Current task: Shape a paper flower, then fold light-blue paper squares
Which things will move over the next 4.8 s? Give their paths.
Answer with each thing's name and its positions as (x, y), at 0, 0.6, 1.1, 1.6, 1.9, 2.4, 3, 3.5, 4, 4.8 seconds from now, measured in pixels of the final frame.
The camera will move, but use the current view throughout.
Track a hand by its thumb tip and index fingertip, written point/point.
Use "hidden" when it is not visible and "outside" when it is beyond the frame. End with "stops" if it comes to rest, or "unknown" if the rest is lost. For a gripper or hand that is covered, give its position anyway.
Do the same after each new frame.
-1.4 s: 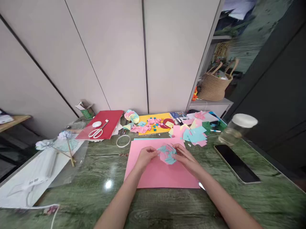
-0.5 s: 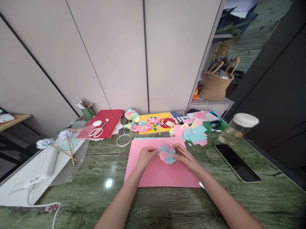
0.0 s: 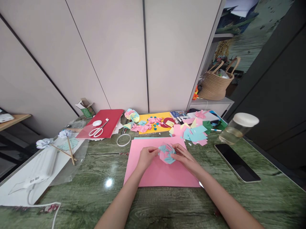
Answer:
pink and blue paper flower: (167, 153) (167, 153) (167, 154) (166, 158) (166, 160) (169, 162) (170, 164) (169, 165) (169, 166) (169, 163)
thin wooden stick: hidden hidden hidden hidden (191, 150) (185, 151) stops
left hand: (159, 150)/(161, 151) (159, 150)/(162, 153) (160, 151)/(162, 155) (161, 149)/(158, 146) (159, 150)/(163, 150) (164, 153)/(167, 150) (165, 153)/(168, 150) (166, 154)/(165, 149) (165, 153)/(166, 151) (166, 153)/(167, 153)
right hand: (173, 155)/(173, 151) (173, 155)/(173, 151) (172, 154)/(172, 151) (171, 157)/(169, 153) (183, 143)/(176, 147) (178, 148)/(179, 151) (178, 149)/(179, 151) (178, 150)/(179, 152) (178, 150)/(179, 152) (179, 146)/(179, 152)

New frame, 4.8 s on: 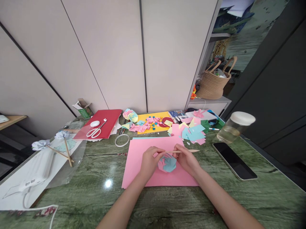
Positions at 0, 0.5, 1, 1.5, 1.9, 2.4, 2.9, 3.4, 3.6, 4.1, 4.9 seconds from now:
right hand: (177, 146)/(177, 151) (175, 147)/(175, 151) (172, 150)/(173, 149) (170, 153)/(171, 152) (172, 151)/(173, 145) (168, 154)/(170, 152) (168, 154)/(170, 153) (167, 154)/(170, 153) (168, 154)/(170, 153) (168, 155)/(169, 154) (174, 147)/(171, 148)

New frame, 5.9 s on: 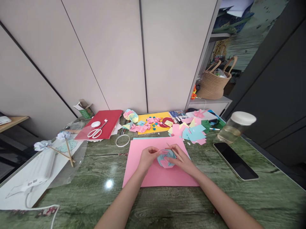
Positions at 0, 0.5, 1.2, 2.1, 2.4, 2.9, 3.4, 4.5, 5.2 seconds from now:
thin wooden stick: (174, 151) (175, 151) (176, 151) (179, 150) stops
right hand: (169, 158)/(170, 151) (175, 157)/(172, 150) (175, 157)/(172, 151) (174, 148)/(174, 150) (175, 147)/(174, 150) (174, 149)/(174, 149) (173, 150)/(174, 151) stops

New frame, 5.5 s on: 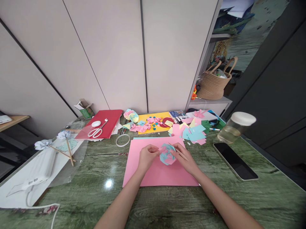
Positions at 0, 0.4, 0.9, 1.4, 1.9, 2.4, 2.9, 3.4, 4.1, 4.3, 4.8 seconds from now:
pink and blue paper flower: (168, 154) (168, 154) (168, 154) (169, 159) (169, 163) (166, 165) (164, 160) stops
left hand: (161, 152)/(158, 150) (161, 152)/(159, 149) (163, 151)/(159, 149) (164, 154)/(162, 151) (166, 158)/(164, 154) (166, 156)/(166, 155) (162, 153)/(162, 151) (162, 154)/(163, 152) (161, 149)/(161, 150) stops
right hand: (172, 151)/(172, 151) (171, 151)/(171, 151) (174, 147)/(173, 149) (175, 147)/(175, 148) (174, 152)/(175, 150) (172, 153)/(173, 151) (171, 157)/(174, 155) (171, 157)/(174, 155) (178, 146)/(175, 148) (177, 147)/(177, 149) (177, 148)/(177, 151)

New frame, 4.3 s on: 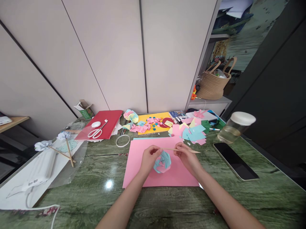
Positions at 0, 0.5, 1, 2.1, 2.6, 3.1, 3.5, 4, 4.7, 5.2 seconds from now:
pink and blue paper flower: (162, 162) (162, 161) (163, 160) (165, 159) (165, 160) (168, 161) (168, 162) (169, 163) (163, 159) (163, 159)
thin wooden stick: (183, 151) (180, 151) (181, 151) (180, 146) (180, 147) (180, 147) (180, 147) (180, 147) (190, 143) (180, 150)
right hand: (177, 148)/(177, 150) (177, 149)/(177, 151) (177, 148)/(178, 150) (175, 149)/(175, 147) (174, 149)/(174, 147) (174, 149)/(175, 148) (174, 148)/(175, 149) (174, 148)/(175, 149) (185, 142)/(181, 139) (173, 150)/(172, 148)

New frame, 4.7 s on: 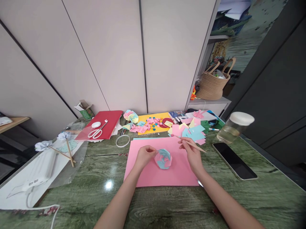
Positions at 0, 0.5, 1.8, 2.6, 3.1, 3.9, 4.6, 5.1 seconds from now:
pink and blue paper flower: (163, 159) (163, 159) (162, 157) (163, 158) (164, 158) (164, 159) (168, 157) (171, 150)
thin wooden stick: (189, 143) (179, 149) (174, 151) (173, 151) (173, 151) (173, 151) (173, 152) hidden
left hand: (158, 151)/(156, 152) (157, 151)/(157, 152) (155, 150)/(157, 154) (158, 153)/(156, 153) (158, 154)/(157, 153) (157, 155)/(156, 150) (161, 154)/(160, 149) (166, 154)/(162, 153)
right hand: (185, 141)/(181, 139) (173, 150)/(172, 147) (168, 158)/(169, 151) (169, 158)/(169, 152) (169, 157)/(169, 152) (169, 158)/(169, 153) (170, 156)/(171, 152) (174, 150)/(176, 146)

